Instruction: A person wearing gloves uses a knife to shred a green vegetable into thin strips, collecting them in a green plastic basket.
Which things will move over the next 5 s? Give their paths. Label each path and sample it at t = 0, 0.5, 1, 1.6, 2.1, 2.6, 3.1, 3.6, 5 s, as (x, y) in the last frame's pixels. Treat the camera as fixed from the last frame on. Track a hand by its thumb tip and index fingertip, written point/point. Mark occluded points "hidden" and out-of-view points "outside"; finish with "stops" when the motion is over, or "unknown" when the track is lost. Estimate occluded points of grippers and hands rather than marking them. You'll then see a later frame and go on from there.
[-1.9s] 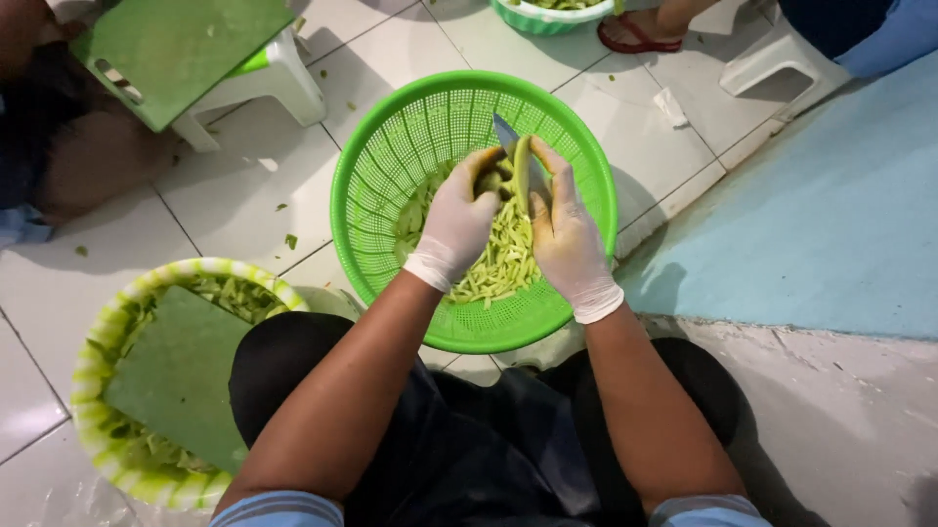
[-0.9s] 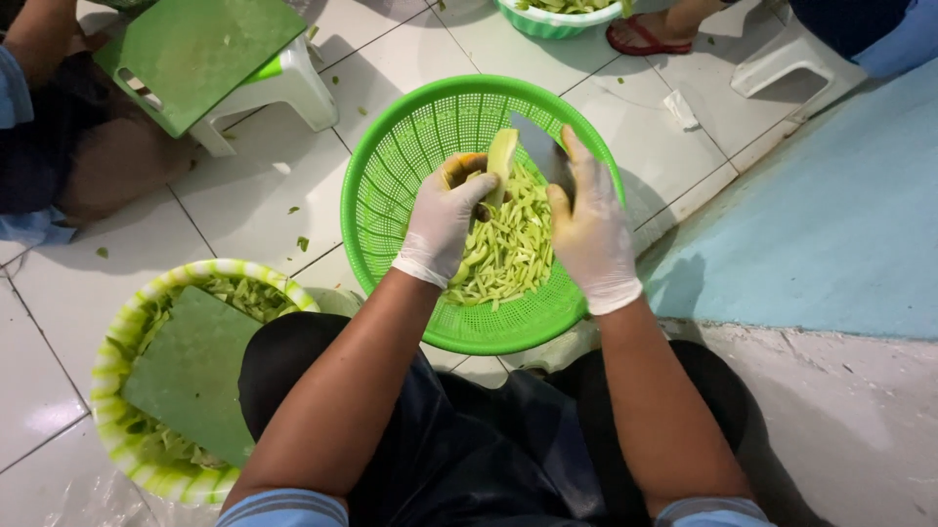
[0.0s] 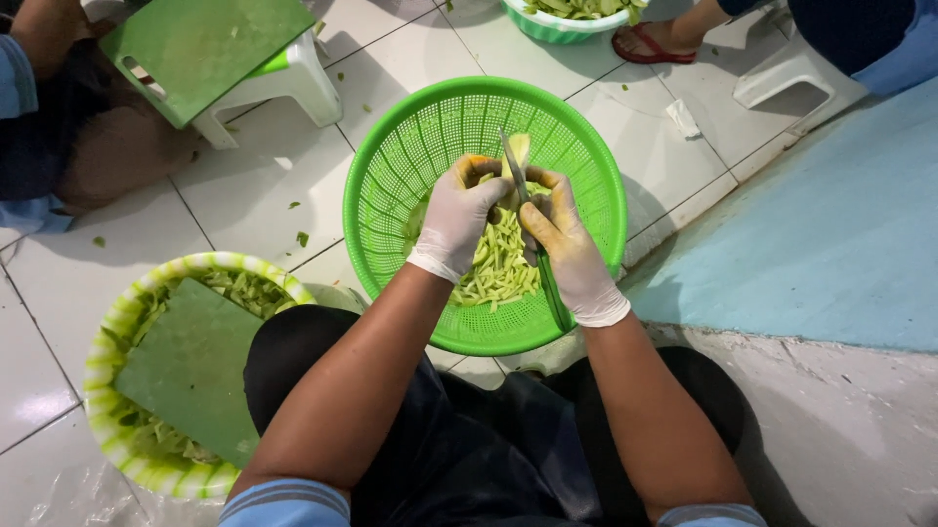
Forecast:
green-handled kitchen knife: (533, 228) (534, 226) (532, 244) (528, 250) (525, 246) (528, 212) (544, 247) (522, 219) (536, 237)
pale green vegetable piece: (514, 158) (521, 180) (483, 161) (486, 158) (492, 162) (512, 178) (497, 169) (508, 169) (504, 159)
left hand: (513, 184)/(505, 171) (527, 199)/(516, 192) (486, 176)/(473, 159) (479, 157)/(475, 149) (490, 165)/(488, 156) (507, 185)/(507, 175) (497, 183)/(496, 167) (507, 179)/(507, 162) (510, 162)/(508, 118)
right hand: (529, 205)/(523, 178) (535, 198)/(530, 181) (524, 202)/(516, 174) (523, 216)/(508, 186) (513, 215)/(507, 183) (514, 218)/(514, 171) (535, 199)/(527, 163) (509, 216)/(511, 161) (534, 202)/(517, 164)

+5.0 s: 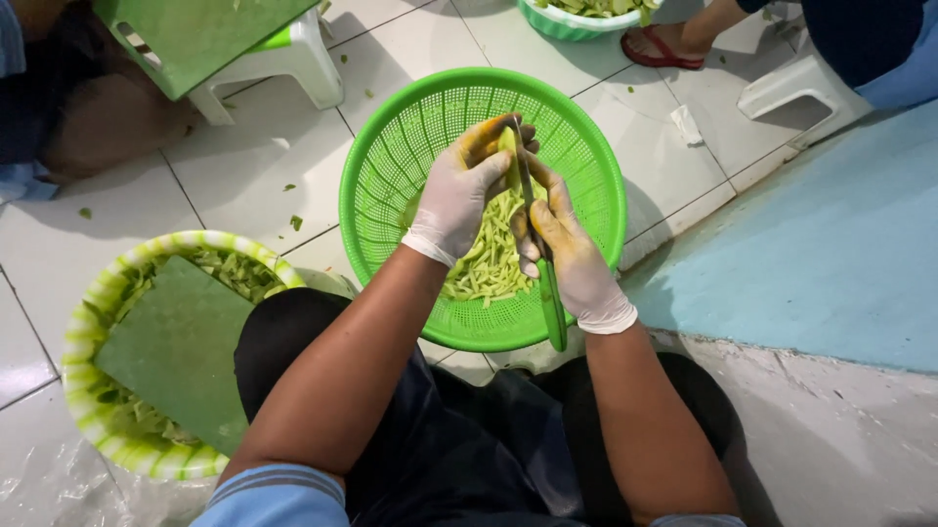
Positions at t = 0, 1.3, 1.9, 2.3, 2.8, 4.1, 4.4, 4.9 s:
pale green vegetable piece: (509, 152) (528, 152) (514, 152) (502, 155) (490, 161) (506, 162) stops
left hand: (515, 156)/(515, 110) (537, 151)/(546, 120) (528, 150)/(532, 124) (528, 155)/(530, 147) (502, 145)/(499, 135) (505, 145)/(502, 136) (511, 150)/(504, 143) (517, 158)/(512, 147)
right hand: (538, 199)/(522, 158) (556, 194)/(534, 162) (548, 190)/(525, 171) (546, 197)/(523, 182) (553, 195)/(534, 168) (549, 195)/(539, 162) (538, 199)/(527, 157) (540, 194)/(528, 165)

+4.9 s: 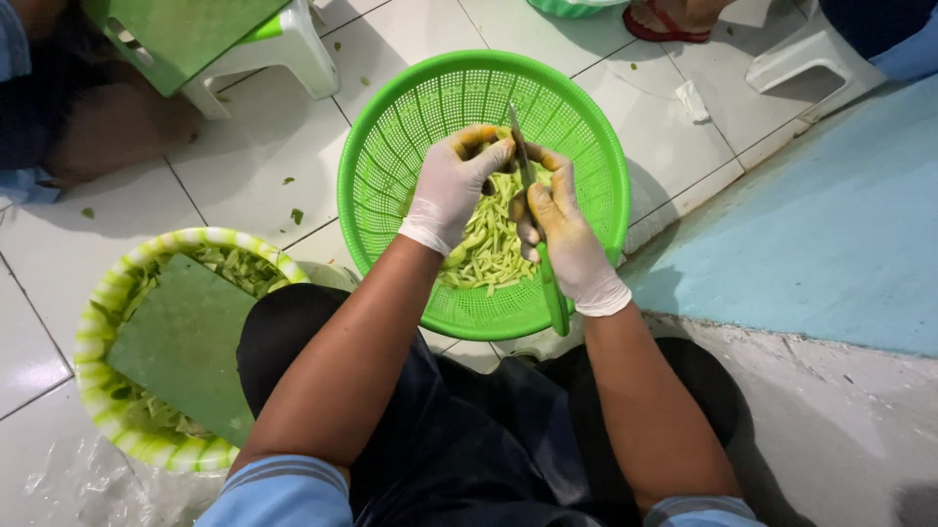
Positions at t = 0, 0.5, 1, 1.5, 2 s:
green-handled kitchen knife: (535, 220) (535, 222) (524, 209) (523, 199) (516, 205)
left hand: (514, 144)/(509, 132) (498, 141)/(482, 84) (499, 118)/(495, 89) (502, 121)/(486, 96) (484, 139)/(489, 121)
right hand: (538, 181)/(526, 151) (533, 186)/(519, 144) (516, 191)/(512, 137) (508, 196)/(513, 139) (503, 203)/(505, 147)

